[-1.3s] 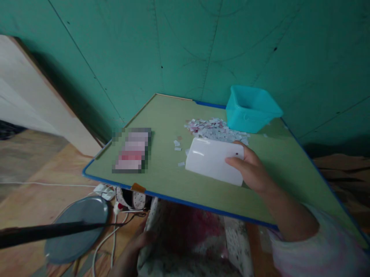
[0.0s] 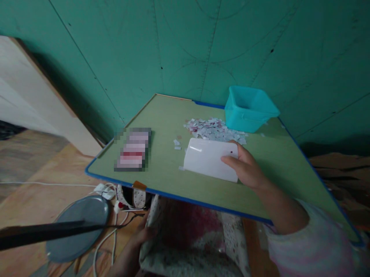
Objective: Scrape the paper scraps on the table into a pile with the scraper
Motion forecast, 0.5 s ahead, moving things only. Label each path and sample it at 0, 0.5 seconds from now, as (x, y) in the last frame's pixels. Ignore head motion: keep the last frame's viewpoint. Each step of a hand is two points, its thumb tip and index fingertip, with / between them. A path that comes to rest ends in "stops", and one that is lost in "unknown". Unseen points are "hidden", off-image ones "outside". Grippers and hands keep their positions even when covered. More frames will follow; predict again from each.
white plastic scraper: (211, 159) (228, 148)
right hand: (221, 158)/(221, 152) (236, 146)/(237, 139)

